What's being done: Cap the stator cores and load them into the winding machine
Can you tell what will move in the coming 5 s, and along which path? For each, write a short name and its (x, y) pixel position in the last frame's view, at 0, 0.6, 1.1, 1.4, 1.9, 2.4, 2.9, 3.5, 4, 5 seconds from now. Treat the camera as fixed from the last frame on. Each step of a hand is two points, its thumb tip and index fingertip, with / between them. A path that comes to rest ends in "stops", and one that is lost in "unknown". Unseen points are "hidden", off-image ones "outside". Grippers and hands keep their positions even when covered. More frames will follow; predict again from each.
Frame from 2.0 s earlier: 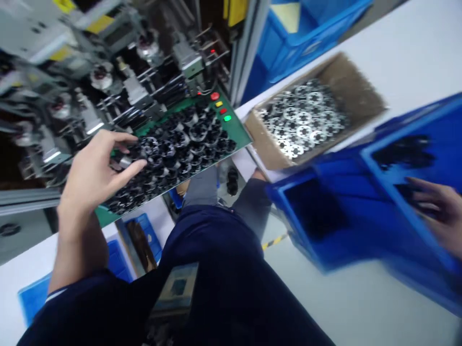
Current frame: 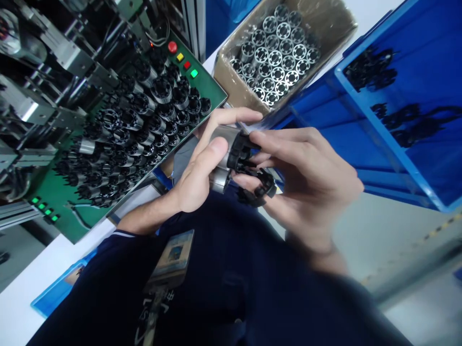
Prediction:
steel stator core: hidden hidden (221, 151) (204, 143) (207, 133) (215, 137) (210, 148) (216, 177) (218, 175) (226, 167)
steel stator core: hidden hidden (223, 182) (210, 170) (213, 170) (219, 171) (229, 180) (213, 192) (217, 193) (229, 197)
black plastic end cap: (242, 151) (245, 154) (238, 157) (209, 139) (221, 131) (229, 133) (203, 144) hidden hidden hidden
black plastic end cap: (256, 186) (257, 184) (258, 186) (249, 169) (229, 171) (232, 172) (230, 167) hidden hidden hidden
right hand: (235, 176)/(245, 133) (238, 178)/(253, 139) (239, 170)/(238, 143) (248, 186)/(247, 156) (227, 190)/(231, 163) (235, 188)/(230, 162) (223, 194)/(231, 167) (295, 162)/(293, 153) (286, 168)/(288, 158) (235, 184)/(243, 163)

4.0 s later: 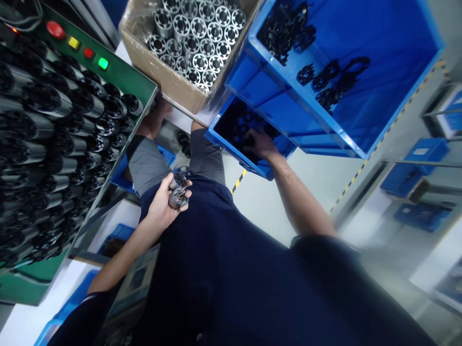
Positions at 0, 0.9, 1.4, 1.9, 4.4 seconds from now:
steel stator core: (170, 183) (159, 184) (149, 191) (152, 196) (51, 220)
steel stator core: (174, 203) (171, 216) (158, 223) (156, 229) hidden
black plastic end cap: hidden (163, 188) (157, 196) (159, 201) (53, 218)
black plastic end cap: hidden (189, 218) (175, 230) (176, 229) hidden
right hand: (245, 148)/(245, 137) (162, 210)/(146, 194) (158, 219)/(130, 214) (159, 223)/(128, 228) (155, 169)/(141, 140)

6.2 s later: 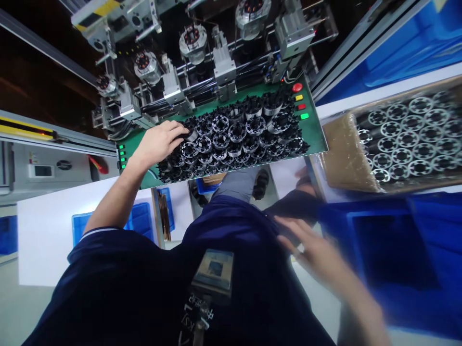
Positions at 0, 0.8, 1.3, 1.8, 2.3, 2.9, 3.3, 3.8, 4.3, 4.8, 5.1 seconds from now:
steel stator core: hidden hidden hidden (415, 158) (333, 212) (377, 234) (383, 244) (367, 244) (369, 244) (374, 254) (353, 224)
steel stator core: hidden hidden hidden (389, 181) (319, 226) (355, 263) (360, 269) (345, 268) (350, 271) (353, 279) (345, 255)
black plastic end cap: hidden hidden hidden outside outside hidden outside outside outside outside (435, 264)
left hand: (184, 138)/(190, 133) (381, 162)/(395, 157) (365, 158)/(370, 158) (408, 179)/(412, 165) (358, 204)/(336, 200) (394, 212)/(427, 221) (416, 236)/(434, 242) (416, 245)/(398, 236) (373, 229)/(402, 243) (425, 252)/(413, 246) (397, 215)/(381, 234)
right hand: (280, 234)/(271, 219) (459, 250)/outside outside/(454, 256) unknown

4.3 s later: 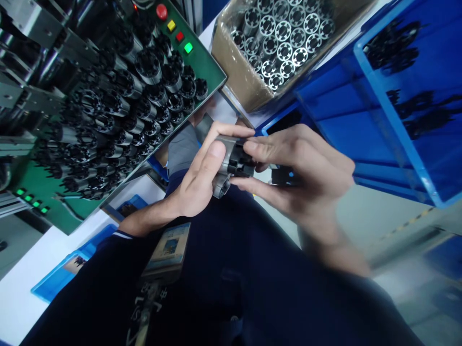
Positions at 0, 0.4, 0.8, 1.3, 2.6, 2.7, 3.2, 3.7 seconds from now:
steel stator core: (224, 155) (223, 162) (199, 146) (196, 134) hidden hidden hidden (203, 175)
steel stator core: (220, 186) (215, 194) (206, 177) (205, 169) (205, 188) (204, 187) (204, 190) (205, 193)
black plastic end cap: (242, 160) (228, 169) (206, 149) (208, 136) hidden hidden hidden hidden
black plastic end cap: (285, 176) (277, 185) (279, 166) (227, 171) (204, 177) hidden hidden hidden
left hand: (209, 140)/(250, 137) (223, 139)/(254, 135) (207, 116)/(228, 139) (189, 115)/(224, 118) unknown
right hand: (229, 184)/(241, 148) (222, 191)/(234, 156) (261, 176)/(265, 168) (210, 190)/(219, 158) (200, 193)/(203, 172) (202, 190)/(206, 173) (280, 146)/(286, 138) (287, 149)/(301, 140)

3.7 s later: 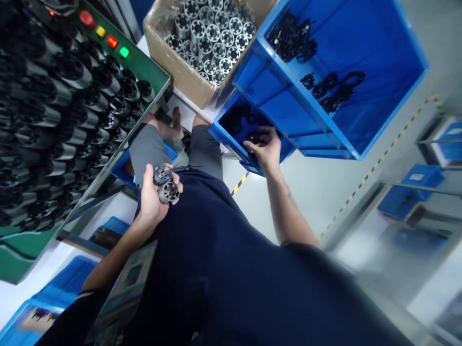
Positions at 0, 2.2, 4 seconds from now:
steel stator core: (162, 175) outside (36, 317)
steel stator core: (168, 192) outside hidden
black plastic end cap: (253, 140) outside (44, 306)
black plastic end cap: (261, 140) (26, 326) hidden
left hand: (151, 155)/(170, 166) outside (9, 327)/(41, 298)
right hand: (241, 137)/(253, 128) (67, 303)/outside (28, 235)/(29, 227)

